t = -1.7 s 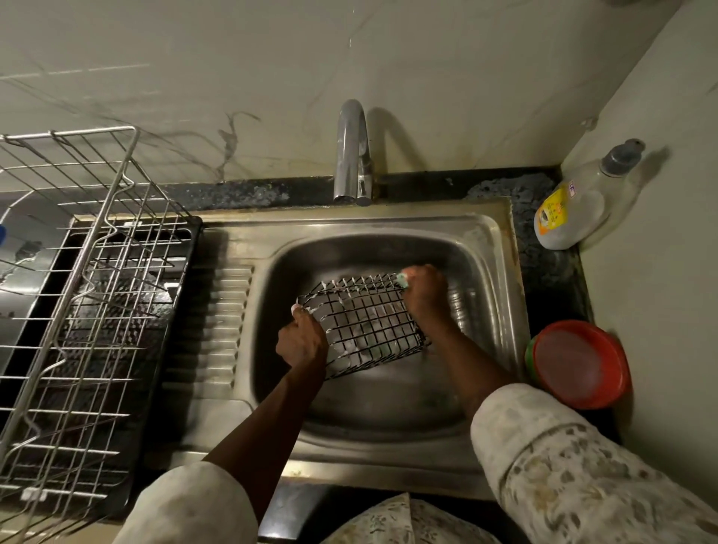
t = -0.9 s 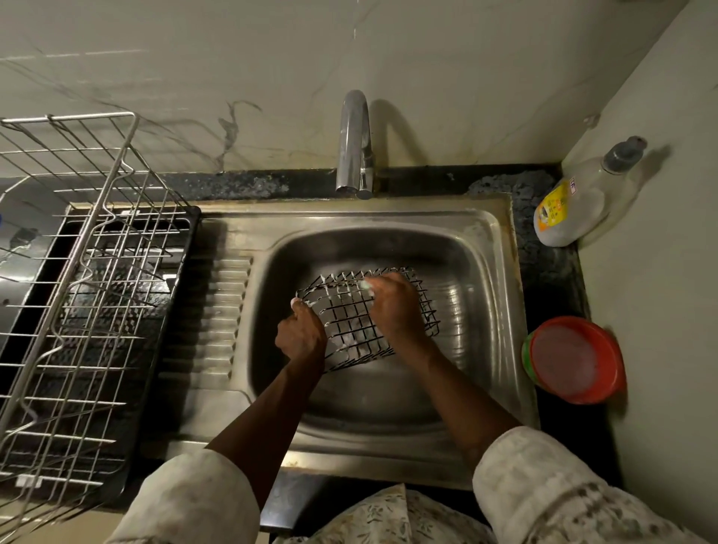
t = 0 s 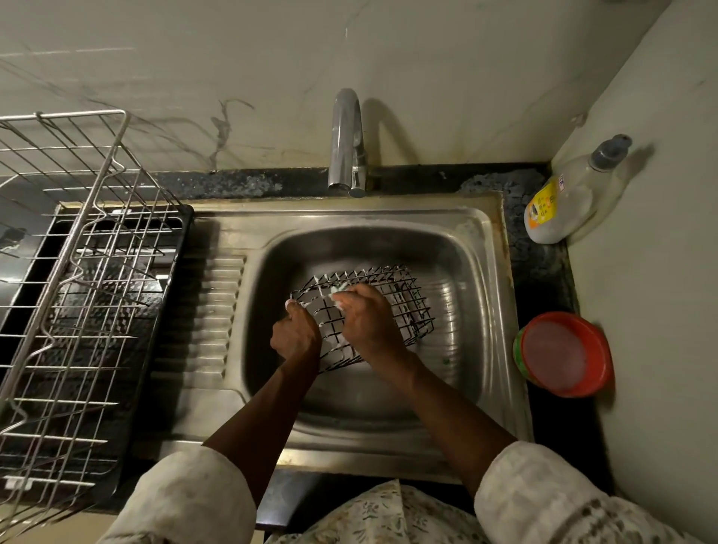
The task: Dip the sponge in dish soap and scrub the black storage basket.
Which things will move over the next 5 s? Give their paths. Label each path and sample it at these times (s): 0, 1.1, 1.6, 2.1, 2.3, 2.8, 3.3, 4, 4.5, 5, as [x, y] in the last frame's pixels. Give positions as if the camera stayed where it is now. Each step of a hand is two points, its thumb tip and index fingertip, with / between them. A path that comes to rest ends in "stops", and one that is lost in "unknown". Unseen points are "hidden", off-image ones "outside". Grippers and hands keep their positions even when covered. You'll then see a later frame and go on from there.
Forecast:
small soapy green sponge: [339, 294] [339, 302] [409, 290] [369, 304] [419, 294] [330, 324] [427, 305] [407, 309] [371, 335] [405, 319]
right hand: [350, 306]/[338, 297] [355, 303]/[342, 294] [418, 306]/[411, 288] [389, 314]/[376, 301] [427, 308]/[419, 292] [340, 334]/[327, 324] [430, 317]/[426, 299] [421, 326]/[410, 308] [376, 347]/[365, 338] [414, 325]/[406, 315]

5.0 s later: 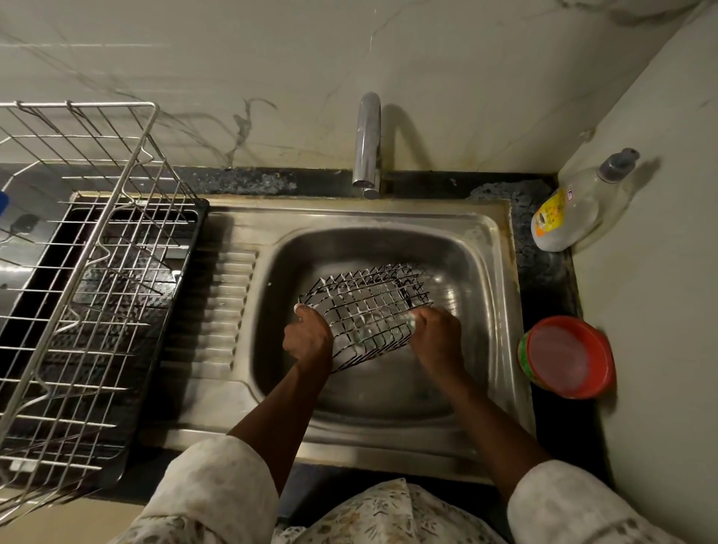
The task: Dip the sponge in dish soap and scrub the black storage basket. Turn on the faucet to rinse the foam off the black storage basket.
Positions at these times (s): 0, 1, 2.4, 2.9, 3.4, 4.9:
black wire storage basket: [365, 315] [350, 303] [386, 311] stops
small soapy green sponge: [412, 320] [380, 312] [447, 297] [518, 307] hidden [555, 358]
left hand: [296, 305]/[301, 329] [301, 289]/[303, 300] [443, 291]/[440, 289] [527, 303]/[532, 307] [475, 278]/[466, 296] [345, 213]/[337, 226]
right hand: [421, 326]/[413, 316] [385, 324]/[376, 308] [444, 304]/[438, 296] [527, 322]/[531, 307] [530, 319]/[537, 304] [375, 277]/[371, 274]

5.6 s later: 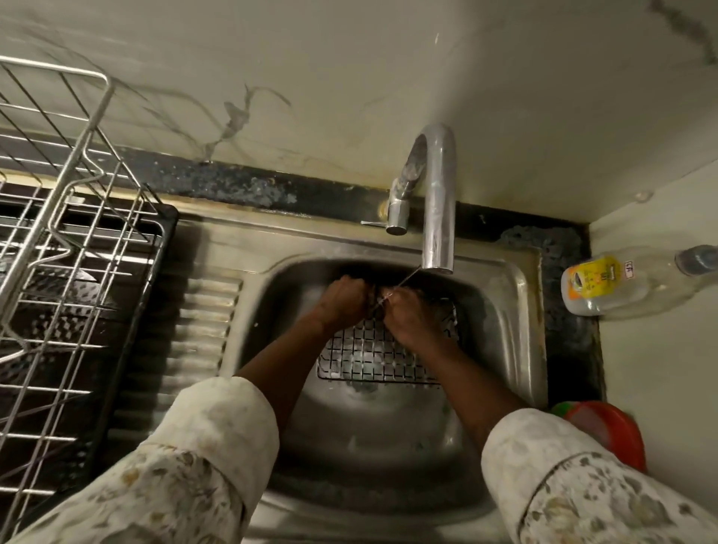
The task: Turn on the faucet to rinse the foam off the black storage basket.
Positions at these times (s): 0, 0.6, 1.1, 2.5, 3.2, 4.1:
black wire storage basket: [387, 341] [374, 355] [378, 357] [356, 369] [356, 385] [387, 396]
left hand: [373, 298]/[371, 300] [354, 303]/[354, 308] [351, 310]/[349, 315] [361, 313]/[356, 314] [360, 314]/[357, 327] [376, 311]/[371, 316]
right hand: [387, 306]/[375, 304] [378, 309]/[371, 320] [394, 314]/[384, 312] [377, 312]/[377, 308] [374, 309]/[367, 303] [378, 312]/[378, 317]

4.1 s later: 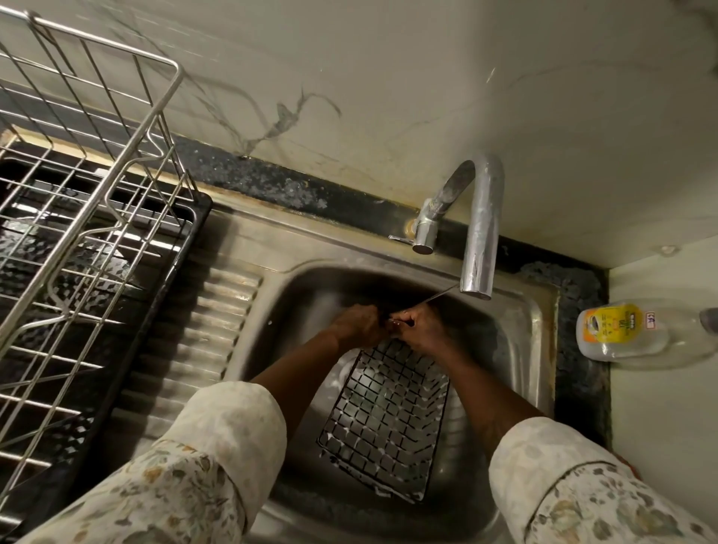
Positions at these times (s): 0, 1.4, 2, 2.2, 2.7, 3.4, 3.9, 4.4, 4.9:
black wire storage basket: [388, 413] [395, 398] [386, 406] [389, 405] [406, 401] [411, 381] [398, 375] [385, 369] [385, 370]
left hand: [388, 325]/[381, 330] [365, 317]/[359, 329] [373, 320]/[367, 323] [374, 321]/[367, 323] [372, 326]/[370, 328] [356, 325]/[352, 328] [345, 326]/[340, 324] [324, 321]/[320, 325] [324, 326]/[320, 327]
right hand: [388, 327]/[388, 331] [388, 322]/[383, 319] [387, 328]/[376, 325] [393, 325]/[388, 319] [384, 321]/[382, 320] [388, 327]/[385, 324] [375, 321]/[372, 316] [369, 318]/[366, 312] [369, 334]/[383, 318]

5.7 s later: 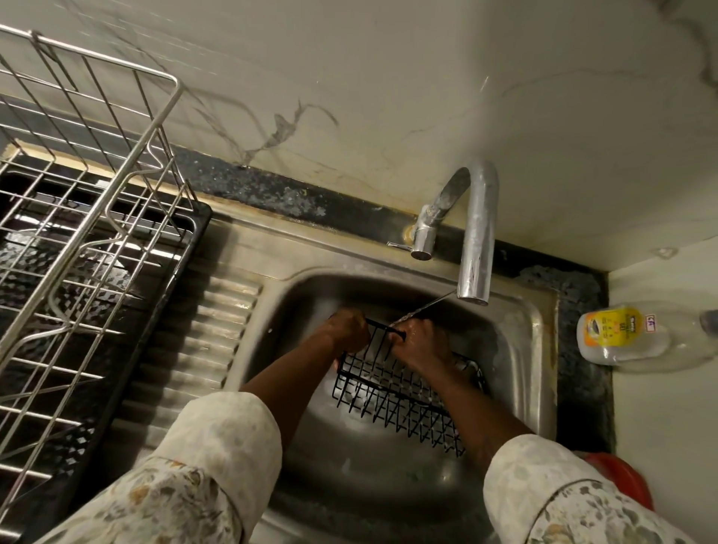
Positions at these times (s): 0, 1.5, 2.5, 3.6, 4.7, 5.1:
black wire storage basket: [406, 386] [378, 378] [362, 374] [356, 395] [367, 411] [388, 410]
left hand: [361, 332]/[356, 335] [360, 330]/[364, 333] [372, 329]/[373, 333] [362, 335]/[355, 342] [364, 337]/[360, 346] [366, 332]/[361, 338]
right hand: [392, 335]/[394, 331] [391, 335]/[386, 328] [391, 334]/[386, 327] [385, 340]/[383, 333] [383, 337]/[377, 331] [396, 332]/[388, 328]

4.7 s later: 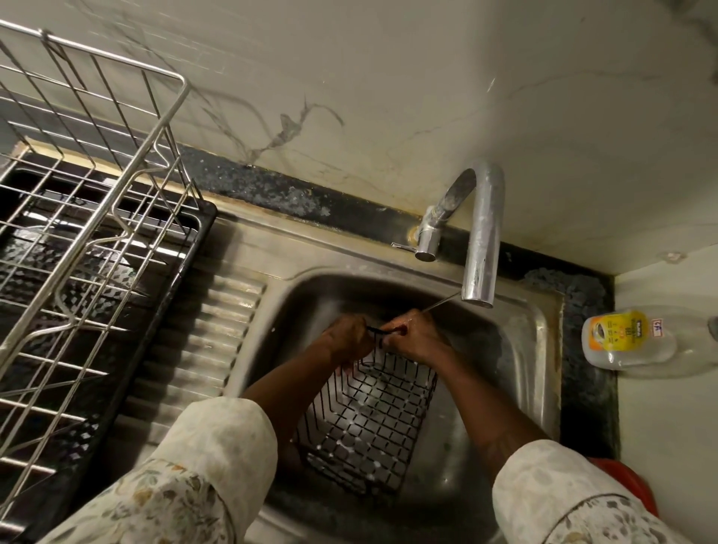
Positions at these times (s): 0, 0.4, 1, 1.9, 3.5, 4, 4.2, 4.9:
black wire storage basket: [369, 412] [390, 411] [398, 414] [402, 405] [375, 402] [379, 395] [379, 395] [388, 394]
left hand: [367, 338]/[363, 346] [369, 332]/[363, 339] [380, 336]/[379, 338] [361, 328]/[354, 336] [340, 316]/[333, 317] [354, 308]/[345, 314] [356, 305]/[349, 313] [364, 307]/[357, 311]
right hand: [386, 338]/[380, 332] [399, 333]/[391, 329] [408, 339]/[399, 333] [401, 339]/[393, 329] [393, 338]/[383, 331] [400, 326]/[397, 317] [401, 323]/[399, 314] [409, 322]/[406, 313]

